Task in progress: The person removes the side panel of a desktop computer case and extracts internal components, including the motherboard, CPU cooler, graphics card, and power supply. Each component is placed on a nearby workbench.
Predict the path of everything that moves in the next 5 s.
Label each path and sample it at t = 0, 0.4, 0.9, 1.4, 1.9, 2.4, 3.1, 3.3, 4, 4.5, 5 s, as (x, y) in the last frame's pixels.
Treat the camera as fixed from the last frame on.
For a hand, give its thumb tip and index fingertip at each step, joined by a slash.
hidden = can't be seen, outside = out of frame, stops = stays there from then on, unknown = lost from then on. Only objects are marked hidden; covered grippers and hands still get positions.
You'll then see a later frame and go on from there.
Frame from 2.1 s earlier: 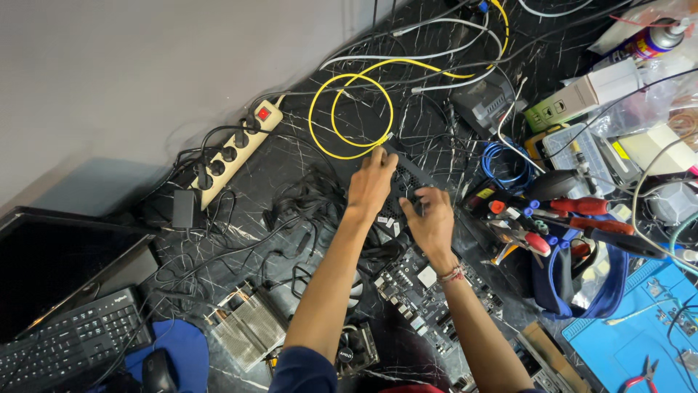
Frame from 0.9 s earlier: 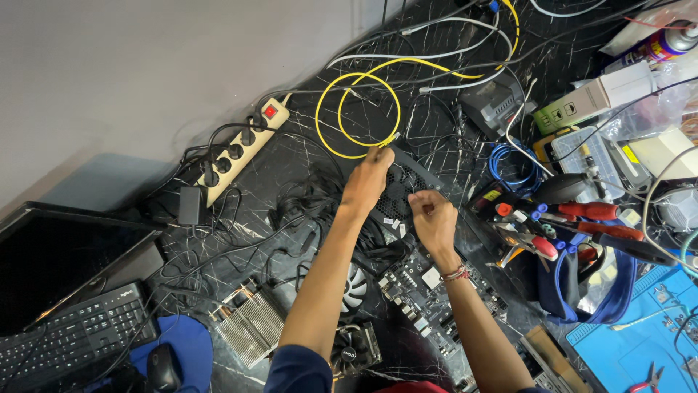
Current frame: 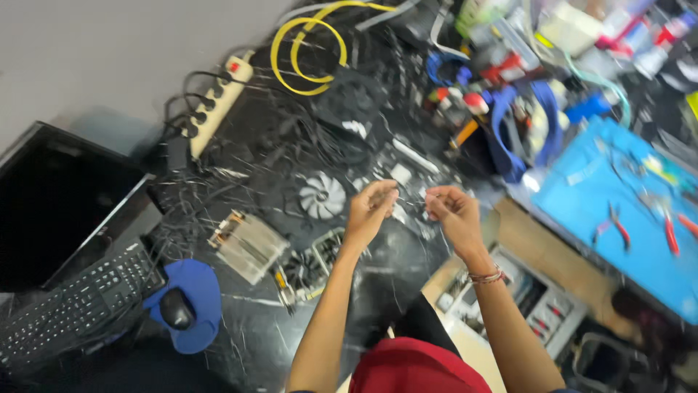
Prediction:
thin wire tie: (395, 192) (508, 281) (542, 317) (487, 293) (488, 287) (491, 292) (492, 296) (493, 296) (496, 294) (494, 297) (493, 301)
left hand: (395, 200)/(396, 192) (512, 307)/(517, 304) (538, 326)/(539, 322) (487, 296)/(490, 294) (487, 291)/(489, 290) (486, 293)/(489, 293) (489, 294)/(490, 296) (487, 299)/(489, 302) (490, 294)/(491, 298) (489, 297)/(490, 301) (484, 302)/(488, 304)
right hand: (429, 204)/(429, 200) (509, 316)/(505, 308) (576, 353)/(565, 347) (488, 298)/(487, 291) (470, 295)/(473, 290) (496, 301)/(495, 300) (494, 312)/(491, 308) (468, 315)/(471, 312) (507, 305)/(504, 300) (499, 305)/(500, 297) (457, 318)/(467, 321)

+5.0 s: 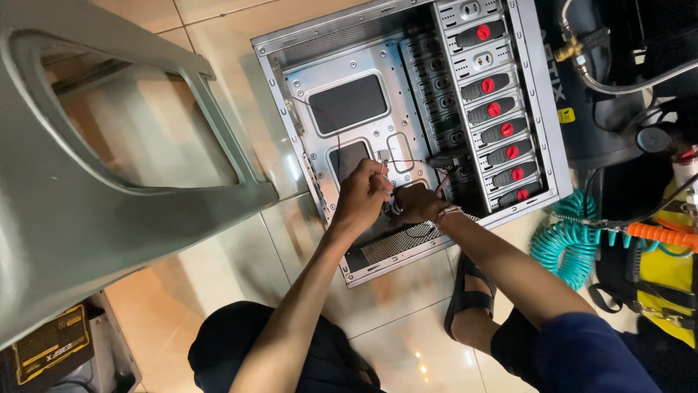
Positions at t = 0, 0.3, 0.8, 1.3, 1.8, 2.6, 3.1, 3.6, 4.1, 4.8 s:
thin wire tie: (387, 165) (389, 164) (397, 166) (414, 167) (437, 160) (440, 160) (407, 169) (392, 170) (307, 193) hidden
bundle of case wires with connectors: (401, 204) (405, 200) (411, 201) (422, 202) (435, 191) (430, 195) (413, 201) (405, 210) stops
left hand: (377, 187)/(387, 179) (376, 187)/(386, 180) (387, 188)/(397, 183) (408, 183)/(413, 182) (455, 172)/(442, 163) (456, 167)/(446, 161) (399, 178)/(404, 167) (384, 186)/(382, 167) (328, 203)/(317, 198) (298, 217)/(305, 214)
right hand: (381, 236)/(399, 216) (404, 204)/(415, 216) (418, 198)/(417, 201) (497, 161)/(490, 151) (510, 158)/(495, 143) (500, 158)/(499, 149) (438, 181)/(418, 177) (407, 152)/(412, 192) (381, 192)/(355, 182) (312, 200)/(316, 202)

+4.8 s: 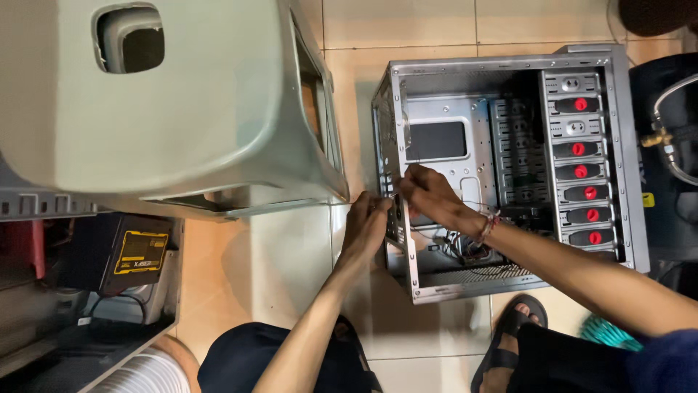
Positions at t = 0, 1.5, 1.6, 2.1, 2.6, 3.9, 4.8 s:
silver desktop computer case: (507, 175) (574, 206) (573, 207) (581, 204) (562, 208) (562, 200) (558, 186)
left hand: (387, 204)/(389, 206) (503, 103)/(493, 142) (511, 106)/(502, 144) (531, 108)/(521, 151) (545, 117)/(532, 157) (586, 82)/(572, 137) (626, 28)/(623, 32)
right hand: (403, 192)/(403, 198) (683, 176)/(690, 190) (679, 180)/(680, 195) (678, 187)/outside (668, 181)/(632, 164) (689, 159)/(619, 108) outside/(647, 100)

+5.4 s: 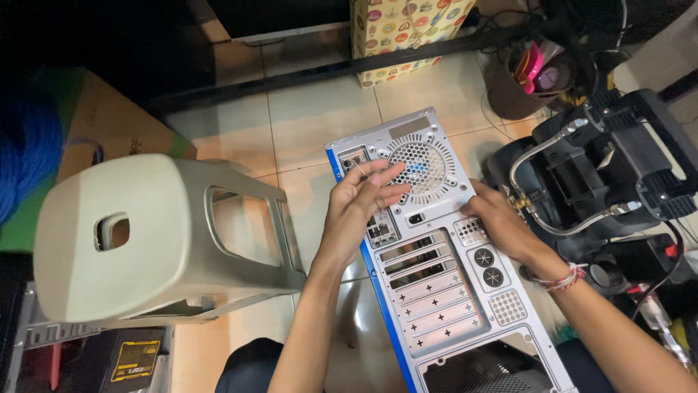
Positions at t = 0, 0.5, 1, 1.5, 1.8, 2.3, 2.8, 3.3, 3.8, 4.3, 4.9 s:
silver desktop computer case: (436, 251) (421, 252) stops
thin wire tie: (362, 171) (398, 181) hidden hidden hidden outside hidden hidden hidden hidden hidden
left hand: (377, 183)/(389, 169) (402, 181)/(418, 172) unknown
right hand: (462, 215)/(448, 196) (407, 217)/(407, 211) unknown

